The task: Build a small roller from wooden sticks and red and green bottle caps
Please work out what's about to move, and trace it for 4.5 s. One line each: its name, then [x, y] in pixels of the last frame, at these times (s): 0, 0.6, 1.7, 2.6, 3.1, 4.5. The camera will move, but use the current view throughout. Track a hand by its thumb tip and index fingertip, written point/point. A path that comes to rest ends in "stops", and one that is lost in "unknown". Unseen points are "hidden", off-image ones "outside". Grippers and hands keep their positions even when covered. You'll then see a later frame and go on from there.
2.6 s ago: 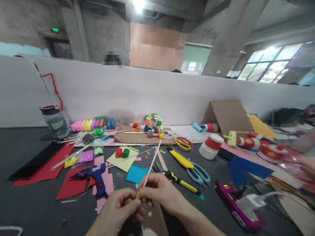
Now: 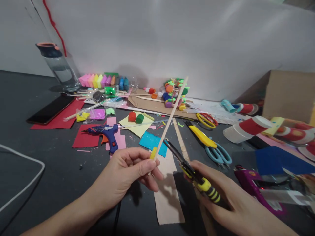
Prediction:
black and yellow snips: [191, 173] [185, 178] [183, 175] [168, 166] [170, 168] [171, 171]
long wooden stick: [169, 122] [177, 127] [177, 139] [175, 130] [181, 131] [183, 134]
short yellow stick: [154, 153] [156, 159] [142, 156] [137, 147] stops
left hand: [160, 159]/[160, 167] [162, 164]/[156, 174] [137, 154]/[136, 159] [144, 155]/[145, 168] [143, 155]/[145, 168] [148, 156]/[147, 176]
right hand: [203, 193]/[187, 163] [196, 197]/[175, 167] [193, 193]/[176, 168] [172, 180]/[160, 162] [170, 182]/[161, 159] [171, 185]/[162, 164]

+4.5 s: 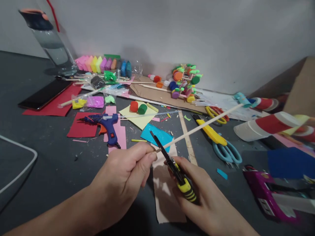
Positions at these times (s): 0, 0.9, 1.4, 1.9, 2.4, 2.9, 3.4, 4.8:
black and yellow snips: [176, 170] [176, 171] [176, 170] [176, 170] [177, 171] [176, 170] [179, 169] [191, 169]
long wooden stick: [198, 128] [197, 125] [196, 125] [190, 126] [189, 123] [183, 125] [184, 126] [185, 111]
left hand: [151, 153]/[148, 175] [153, 154]/[151, 173] [152, 154]/[147, 181] [156, 154]/[152, 172] [156, 152]/[155, 175] [154, 150]/[149, 178] [158, 155]/[154, 166] [150, 146]/[149, 161]
right hand: [176, 185]/[166, 161] [176, 187]/[168, 160] [176, 187]/[166, 157] [179, 188]/[166, 162] [176, 187]/[167, 159] [175, 187]/[166, 159] [178, 184]/[168, 160] [187, 183]/[181, 154]

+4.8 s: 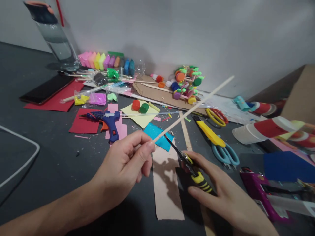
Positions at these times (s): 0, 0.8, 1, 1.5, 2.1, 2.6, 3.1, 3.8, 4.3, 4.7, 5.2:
black and yellow snips: [191, 168] [189, 176] [188, 178] [188, 178] [188, 178] [184, 171] [190, 162] [184, 161] [186, 161] [185, 163] [185, 163]
long wooden stick: [191, 110] [199, 158] [195, 158] [193, 160] [198, 147] [200, 143] stops
short wooden stick piece: hidden hidden hidden hidden [169, 161] [168, 164] [157, 150] [160, 153] stops
left hand: [153, 144]/[152, 158] [157, 157]/[154, 164] [151, 156]/[149, 165] [154, 155]/[150, 163] [165, 158]/[169, 167] [160, 159]/[170, 164] [153, 150]/[158, 159] [150, 150]/[161, 161] [153, 151]/[161, 163] stops
right hand: [186, 181]/[181, 153] [168, 154]/[164, 161] [167, 156]/[164, 164] [165, 155]/[162, 159] [192, 138]/[185, 140] [193, 185]/[185, 161] [186, 169]/[180, 147] [177, 173]/[174, 151] [184, 169]/[178, 161] [177, 173]/[176, 157] [182, 171]/[178, 162]

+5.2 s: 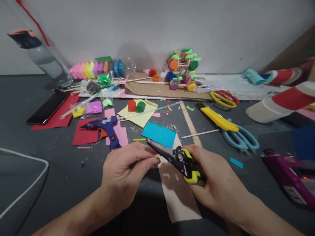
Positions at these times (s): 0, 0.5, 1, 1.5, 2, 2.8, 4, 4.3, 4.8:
black and yellow snips: [183, 162] [183, 166] [183, 164] [185, 165] [187, 167] [189, 167] [188, 168] [193, 163] [189, 166]
left hand: [151, 153]/[159, 163] [146, 153]/[157, 163] [150, 152]/[158, 161] [151, 153]/[159, 163] [156, 152]/[158, 171] [160, 160]/[168, 176] [158, 159]/[162, 179] [156, 153]/[161, 166] [158, 154]/[160, 160]
right hand: [187, 168]/[181, 159] [180, 173]/[177, 160] [179, 170]/[177, 161] [185, 169]/[185, 163] [183, 173]/[182, 159] [188, 173]/[186, 164] [191, 172]/[186, 166] [186, 170]/[186, 162] [192, 170]/[188, 163]

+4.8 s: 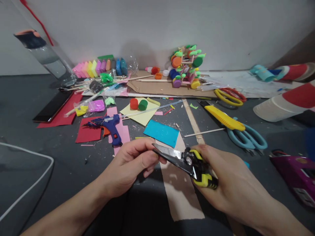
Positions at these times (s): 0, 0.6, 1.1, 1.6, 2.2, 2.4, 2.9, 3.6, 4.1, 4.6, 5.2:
left hand: [160, 152]/[162, 158] [161, 152]/[159, 154] [160, 154]/[157, 157] [161, 152]/[157, 156] [160, 154]/[159, 157] [158, 152]/[159, 152] [160, 153]/[160, 154] [158, 149]/[161, 153] [158, 149]/[163, 162] [158, 150]/[166, 154] [158, 152]/[163, 159]
right hand: [194, 169]/[191, 161] [182, 171]/[187, 160] [181, 175]/[188, 166] [181, 175]/[186, 165] [192, 168]/[192, 165] [183, 171]/[187, 162] [190, 167]/[191, 164] [192, 167]/[192, 163] [184, 169]/[189, 160] [184, 169]/[187, 161] [189, 170]/[191, 165]

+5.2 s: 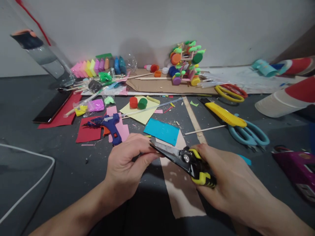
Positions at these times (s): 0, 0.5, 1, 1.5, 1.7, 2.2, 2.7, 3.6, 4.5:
black and yellow snips: [189, 163] [191, 162] [194, 159] [192, 165] [192, 165] [195, 156] [190, 161] [181, 157] [182, 165]
short wooden stick piece: [157, 151] [157, 150] [160, 151] [160, 155] [155, 151] [159, 151] [158, 149] [147, 145] [162, 152]
left hand: [158, 150]/[164, 157] [158, 149]/[165, 159] [158, 148]/[167, 163] [156, 152]/[166, 170] [158, 153]/[165, 174] [161, 152]/[166, 156] [160, 150]/[158, 155] [150, 136]/[154, 143] [160, 148]/[164, 147]
right hand: [190, 168]/[192, 162] [183, 169]/[188, 160] [194, 166]/[194, 160] [187, 170]/[190, 163] [193, 169]/[194, 166] [190, 162]/[189, 153] [187, 168]/[190, 160] [182, 166]/[187, 158] [201, 179]/[183, 158]

